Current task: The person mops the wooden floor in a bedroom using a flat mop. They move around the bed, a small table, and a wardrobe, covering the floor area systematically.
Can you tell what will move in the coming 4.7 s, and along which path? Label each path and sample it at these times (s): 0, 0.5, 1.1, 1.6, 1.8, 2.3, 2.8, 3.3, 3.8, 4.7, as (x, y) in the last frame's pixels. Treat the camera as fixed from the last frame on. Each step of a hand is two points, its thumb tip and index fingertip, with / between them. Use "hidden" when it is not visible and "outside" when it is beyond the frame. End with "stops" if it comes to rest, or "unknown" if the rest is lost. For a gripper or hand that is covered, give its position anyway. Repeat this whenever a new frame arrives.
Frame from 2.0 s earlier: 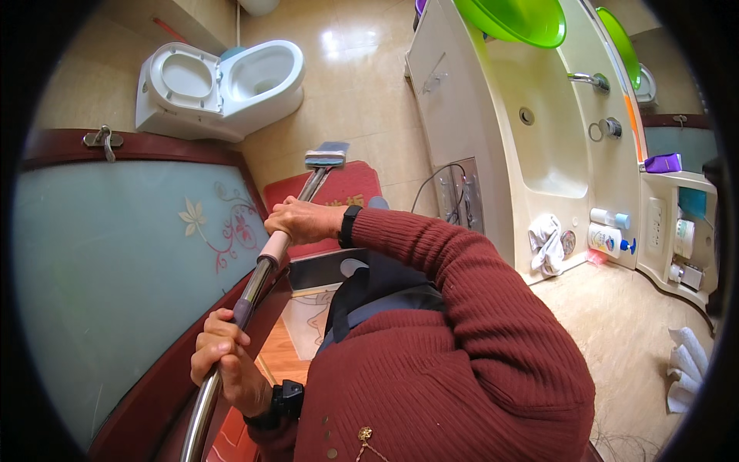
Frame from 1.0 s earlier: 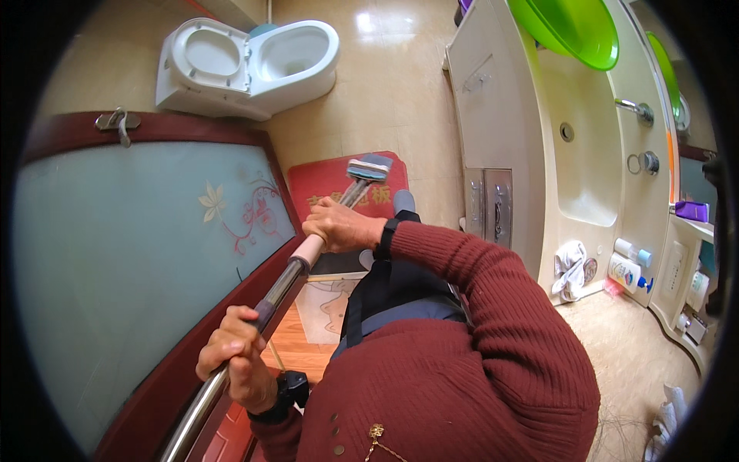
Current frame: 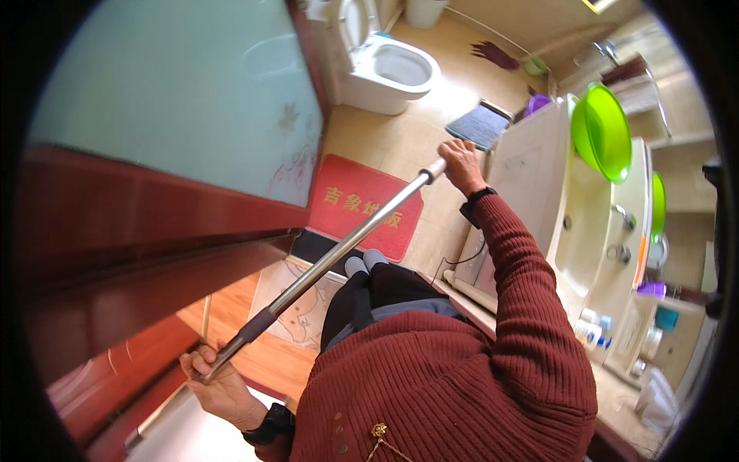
flat mop with metal handle: (341, 251) (349, 257) (364, 249) (347, 284) (326, 316) (272, 392) (257, 461) (216, 415) (161, 365) (93, 295)
left hand: (186, 386)/(189, 355) (244, 344)/(252, 340) (254, 328)/(259, 337) (208, 386)/(209, 382) (248, 373)/(250, 375) (213, 446)/(218, 438) outside outside (154, 433)/(157, 435) (91, 335)/(88, 335)
right hand: (444, 158)/(442, 155) (407, 191)/(404, 189) (433, 184)/(429, 183) (453, 178)/(452, 179) (427, 203)/(426, 204) (325, 340)/(316, 335) (271, 418)/(267, 423) (228, 372)/(230, 373) (186, 335)/(182, 335) (110, 293)/(113, 294)

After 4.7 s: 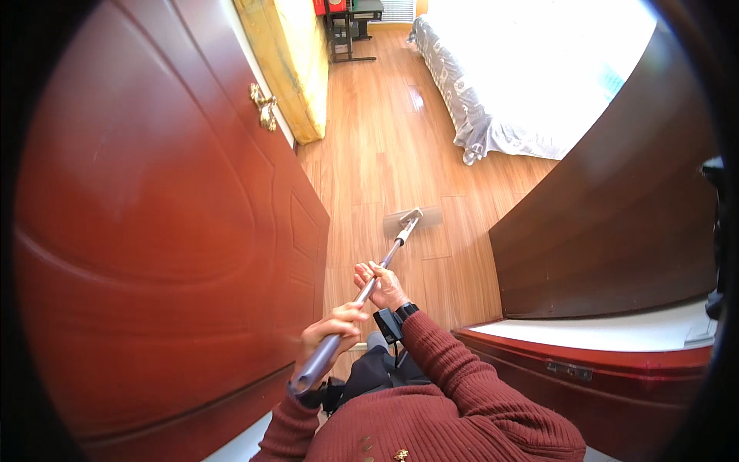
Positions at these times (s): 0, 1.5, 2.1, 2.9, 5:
flat mop with metal handle: (387, 261) (393, 71) (394, 45) (392, 14) (426, 6)
left hand: (362, 339)/(358, 332) (357, 62)/(357, 72) (379, 36)/(374, 39) (378, 6)/(376, 12) outside
right hand: (371, 260)/(369, 264) (379, 101)/(378, 101) (376, 66)/(376, 67) (383, 27)/(385, 28) (413, 10)/(415, 12)

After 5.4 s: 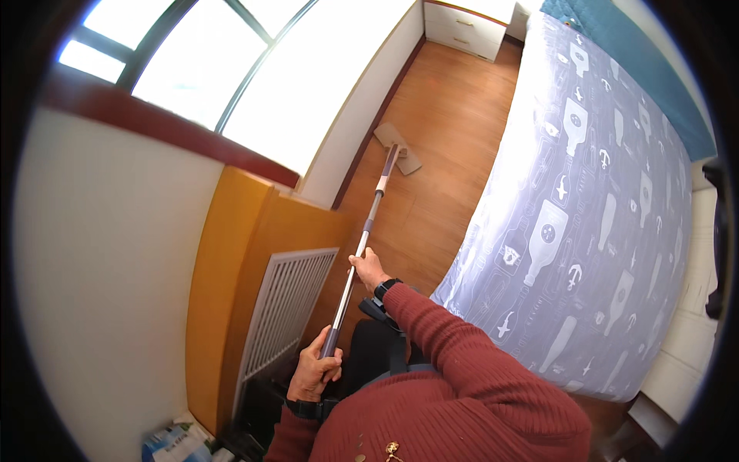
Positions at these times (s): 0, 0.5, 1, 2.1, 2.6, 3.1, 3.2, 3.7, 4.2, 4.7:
flat mop with metal handle: (367, 226) (381, 123) (397, 79) (454, 48) (473, 74) (472, 53) (477, 47) (500, 38) (505, 52) (478, 73)
left hand: (339, 360)/(331, 327) (329, 225)/(332, 202) (366, 127)/(372, 119) (452, 74)/(448, 77) (425, 95)/(427, 94) (407, 59)/(411, 55) (414, 48)/(419, 44) (474, 51)/(469, 40) (500, 81)/(494, 70) (439, 113)/(442, 93)
right hand: (350, 256)/(357, 254) (370, 209)/(362, 217) (376, 111)/(375, 116) (441, 76)/(443, 79) (453, 104)/(452, 107) (448, 75)/(447, 78) (455, 66)/(455, 69) (479, 56)/(484, 62) (494, 66)/(496, 71) (455, 96)/(453, 101)

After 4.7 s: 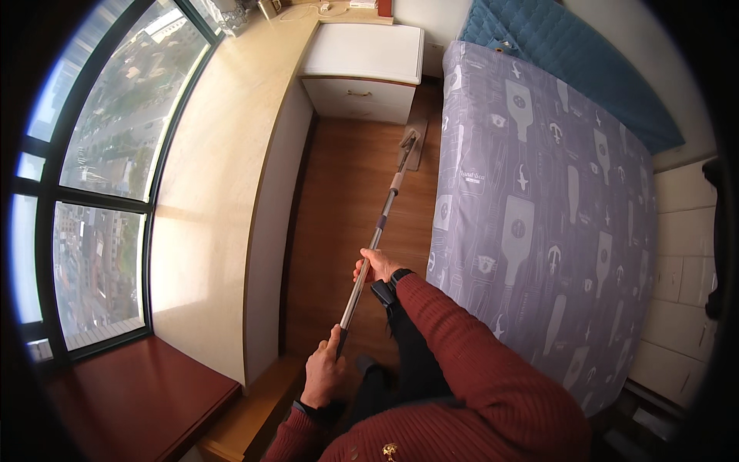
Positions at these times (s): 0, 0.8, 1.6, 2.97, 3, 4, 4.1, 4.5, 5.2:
flat mop with metal handle: (382, 222) (317, 405) (374, 261) (355, 396) (358, 386) (334, 447) (342, 461) outside (377, 432)
left hand: (338, 358)/(335, 325) outside (335, 393)/(334, 360) outside outside outside outside outside outside
right hand: (360, 249)/(359, 257) (311, 428)/(312, 428) (363, 274)/(365, 278) (343, 405)/(343, 408) (348, 393)/(348, 396) (338, 452)/(340, 451) outside outside (377, 414)/(377, 414)

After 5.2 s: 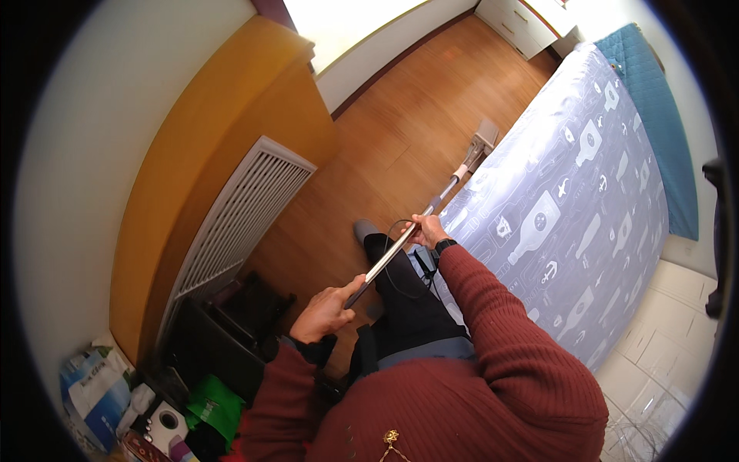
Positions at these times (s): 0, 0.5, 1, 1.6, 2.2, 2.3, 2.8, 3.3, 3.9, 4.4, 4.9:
flat mop with metal handle: (431, 208) (366, 306) (326, 380) (378, 321) (390, 341) (383, 362) (355, 383) (399, 400) (446, 428) (402, 397) (426, 378)
left hand: (346, 313)/(361, 278) (318, 430)/(309, 411) outside (374, 448)/(362, 431) (363, 454)/(356, 440) outside/(359, 458) (437, 455)/(419, 450) (470, 461)/(455, 461) outside (466, 455)/(453, 449) (460, 448)/(447, 440)
right hand: (413, 215)/(410, 218) (353, 301)/(352, 304) (338, 396)/(339, 393) (371, 319)/(370, 320) (377, 324)/(378, 327) (371, 348)/(372, 352) (375, 377)/(371, 379) (415, 386)/(417, 385) (458, 435)/(462, 432) (410, 391)/(414, 391) (422, 361)/(422, 361)

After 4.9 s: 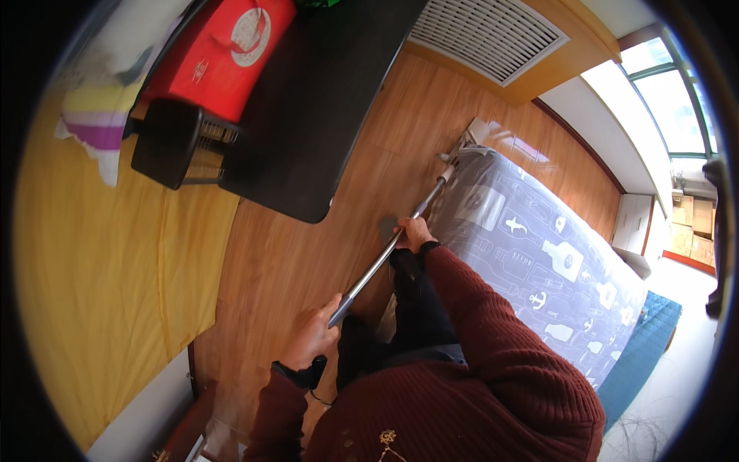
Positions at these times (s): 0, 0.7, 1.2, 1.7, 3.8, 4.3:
flat mop with metal handle: (418, 211) (301, 353) (351, 292) (330, 294) (340, 345) (298, 338)
left hand: (331, 326)/(334, 295) (235, 447)/(233, 431) (299, 404)/(287, 383) (311, 415)/(299, 394) (329, 452)/(330, 434) (314, 453)/(312, 435)
right hand: (399, 218)/(394, 221) (283, 367)/(283, 364) (341, 303)/(339, 305) (337, 316)/(338, 313) (357, 356)/(361, 351) (327, 348)/(328, 344)

